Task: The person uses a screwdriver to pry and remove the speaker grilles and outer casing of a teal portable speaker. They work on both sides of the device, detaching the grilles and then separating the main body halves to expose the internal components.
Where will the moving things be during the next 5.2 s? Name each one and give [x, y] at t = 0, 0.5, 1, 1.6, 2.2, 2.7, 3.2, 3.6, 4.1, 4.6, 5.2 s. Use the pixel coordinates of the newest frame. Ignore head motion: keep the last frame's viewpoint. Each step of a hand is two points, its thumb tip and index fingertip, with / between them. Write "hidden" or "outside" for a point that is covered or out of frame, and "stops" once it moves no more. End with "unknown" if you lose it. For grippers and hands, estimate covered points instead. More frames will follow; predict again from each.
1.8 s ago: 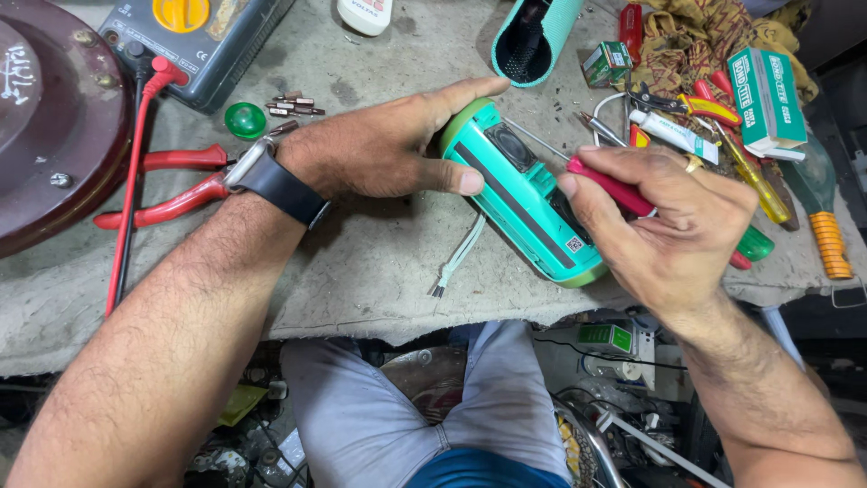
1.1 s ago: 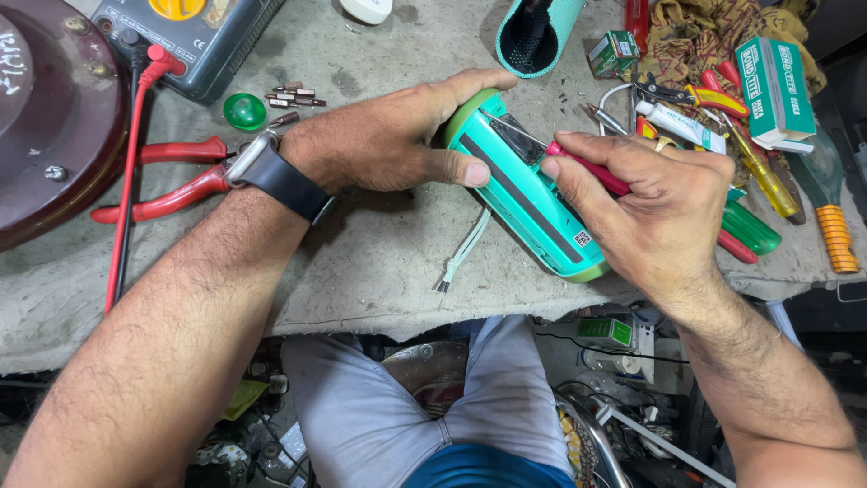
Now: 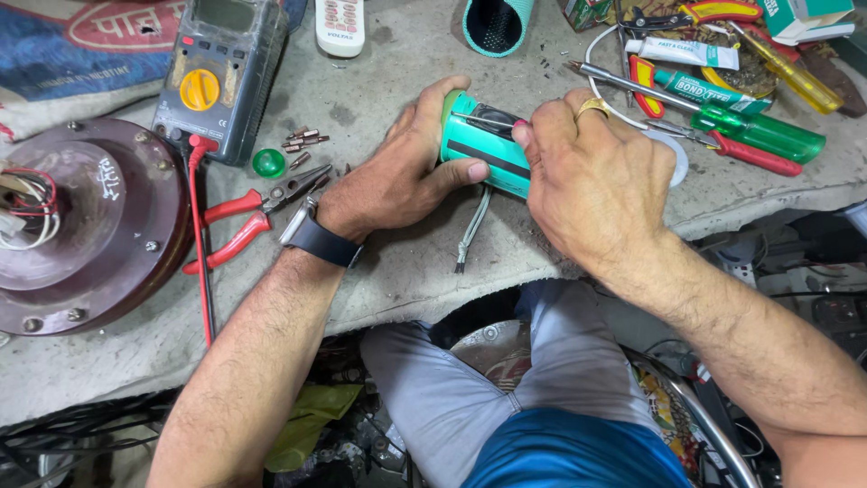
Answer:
teal portable speaker body: [508, 152] [508, 155] [507, 156] [477, 157] [485, 160] [505, 165] [501, 167] [502, 170] [511, 167] [514, 165] [492, 168]
pink-handled screwdriver: [519, 127] [518, 130] [513, 134] [471, 151] [471, 144] [466, 147] [475, 159] [472, 158] [522, 161] [525, 159] [507, 170]
left hand: [485, 175]/[459, 76] [489, 176]/[454, 80] [491, 175]/[450, 85] [436, 25]/[491, 63] [443, 10]/[515, 49] [460, 12]/[520, 29] [473, 26]/[529, 64] [480, 26]/[534, 77] [475, 23]/[527, 68] [468, 26]/[515, 65] [447, 34]/[497, 69]
right hand: [517, 136]/[548, 134] [513, 145]/[544, 127] [510, 145]/[539, 137] [514, 165]/[486, 146] [527, 166]/[491, 147] [517, 164]/[482, 147] [507, 179]/[490, 151] [515, 168]/[488, 149] [514, 172]/[508, 139] [532, 172]/[533, 142] [518, 189]/[517, 167]

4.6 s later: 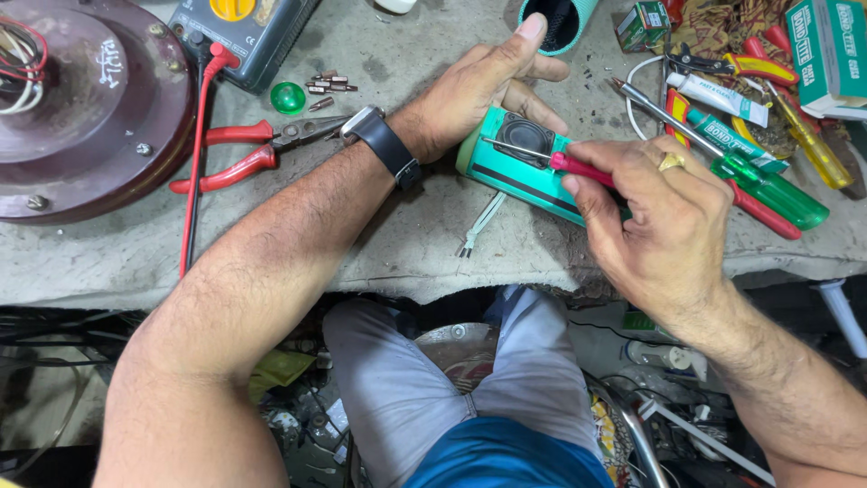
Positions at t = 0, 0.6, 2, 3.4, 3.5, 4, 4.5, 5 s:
teal portable speaker body: [536, 169] [516, 168] [493, 168] [477, 155] [477, 157] [518, 156] [523, 171] [543, 179]
pink-handled screwdriver: [562, 163] [540, 170] [504, 165] [530, 172] [486, 150] [498, 156] [511, 157] [550, 162]
left hand: [534, 16]/[560, 71] [514, 17]/[542, 70] [493, 15]/[542, 78] [502, 25]/[544, 61] [502, 26]/[542, 64] [531, 32]/[573, 70] [525, 34]/[573, 65] [530, 27]/[577, 62]
right hand: [564, 178]/[576, 148] [543, 192]/[553, 168] [534, 183]/[551, 179] [511, 178]/[515, 160] [533, 182]/[522, 168] [528, 193]/[517, 175] [543, 177]/[538, 162] [549, 175]/[556, 158]

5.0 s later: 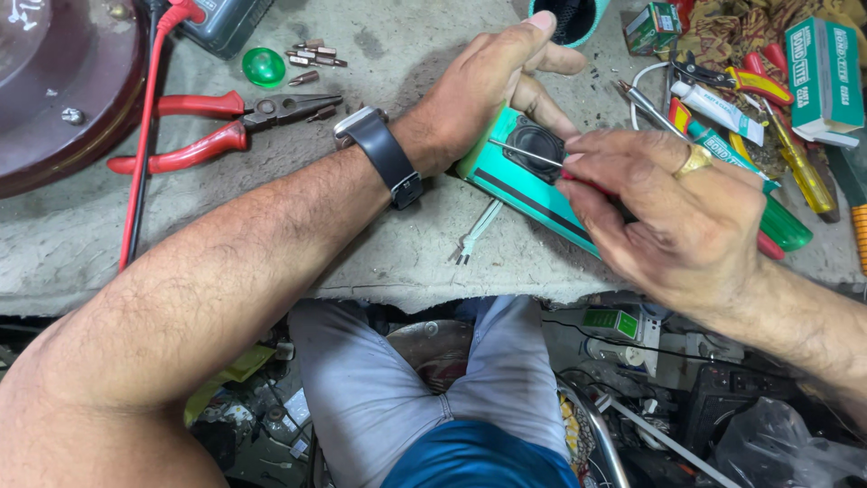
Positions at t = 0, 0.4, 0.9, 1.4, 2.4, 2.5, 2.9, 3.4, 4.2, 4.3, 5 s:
teal portable speaker body: [539, 180] [532, 174] [531, 167] [524, 158] [514, 147] [507, 144] [527, 176] [560, 191] [531, 181] [526, 185] [541, 189]
pink-handled screwdriver: [564, 167] [571, 177] [556, 170] [532, 162] [522, 159] [494, 140] [515, 147] [527, 153] [624, 272] [668, 265] [642, 54]
left hand: [545, 14]/[584, 58] [538, 19]/[574, 60] [535, 18]/[573, 55] [536, 19]/[573, 46] [536, 23]/[574, 48] [536, 23]/[572, 49] [534, 23]/[566, 44] [542, 44]/[575, 53] [529, 11]/[506, 84] [517, 10]/[501, 69] outside/[514, 63]
right hand: [559, 180]/[574, 163] [577, 189]/[597, 159] [564, 181]/[569, 160] [553, 181]/[557, 171] [538, 192]/[505, 155] [541, 191]/[506, 153] [547, 158]/[525, 143] [550, 156]/[530, 147] [553, 287]/[619, 208] [595, 272]/[634, 200] [606, 65]/[611, 60]

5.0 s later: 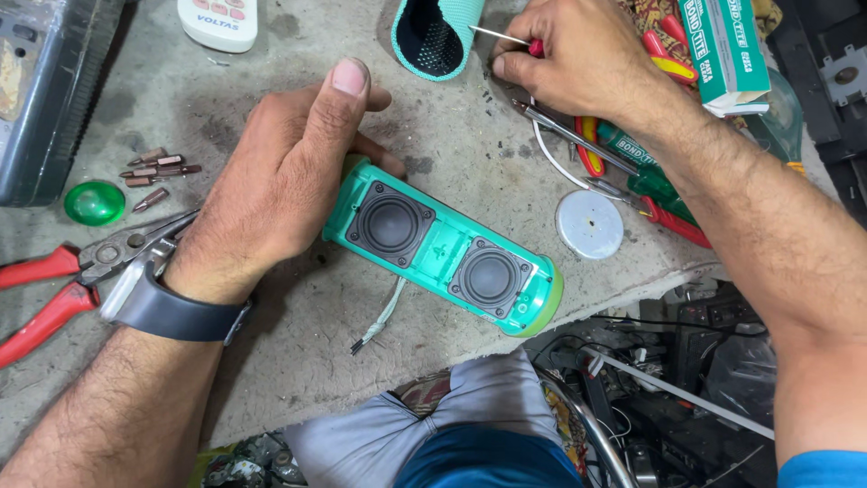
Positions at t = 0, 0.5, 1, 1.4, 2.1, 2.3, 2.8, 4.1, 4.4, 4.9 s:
teal portable speaker body: [442, 247] [444, 246] [446, 238] [447, 236] [454, 230] [458, 227] [461, 229] [456, 237] stops
pink-handled screwdriver: [534, 47] [532, 43] [524, 91] [566, 84] [564, 114] [548, 109] [450, 123] [515, 209] [481, 206] [472, 204]
left hand: [349, 64]/[387, 107] [342, 75]/[383, 97] [331, 55]/[376, 101] [336, 32]/[379, 87] [338, 40]/[378, 76] [352, 47]/[378, 72] [358, 66]/[355, 25] [385, 92]/[415, 85] [390, 90]/[418, 109] [391, 89]/[419, 93]
right hand: [500, 66]/[505, 58] [501, 71]/[500, 57] [511, 109]/[504, 93] [525, 109]/[534, 88] [543, 131]/[528, 115] [539, 121]/[531, 106] [396, 163]/[404, 152] [502, 221]/[517, 181] [498, 229]/[504, 195] [490, 225]/[491, 197]

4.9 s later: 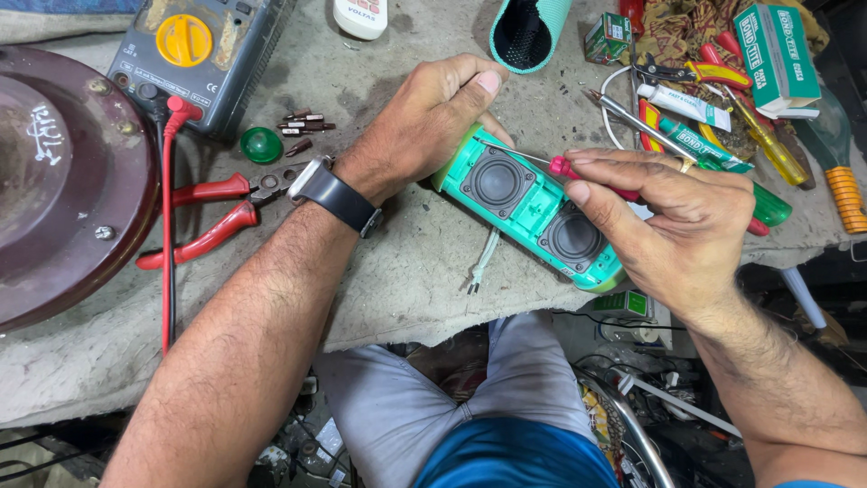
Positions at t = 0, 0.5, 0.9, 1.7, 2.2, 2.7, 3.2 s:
teal portable speaker body: [532, 210] [531, 211] [529, 211] [523, 211] stops
pink-handled screwdriver: [565, 168] [560, 164] [556, 168] [550, 172] [544, 172] [538, 190] [509, 150]
left hand: [494, 79]/[509, 87] [492, 81]/[505, 69] [489, 79]/[503, 67] [486, 80]/[500, 70] [486, 79]/[499, 66] stops
right hand: [579, 187]/[583, 162] [577, 185]/[580, 160] [570, 192]/[575, 166] [559, 201]/[563, 176] [551, 209]/[550, 182] [513, 207]/[543, 175] [520, 174]/[558, 152]

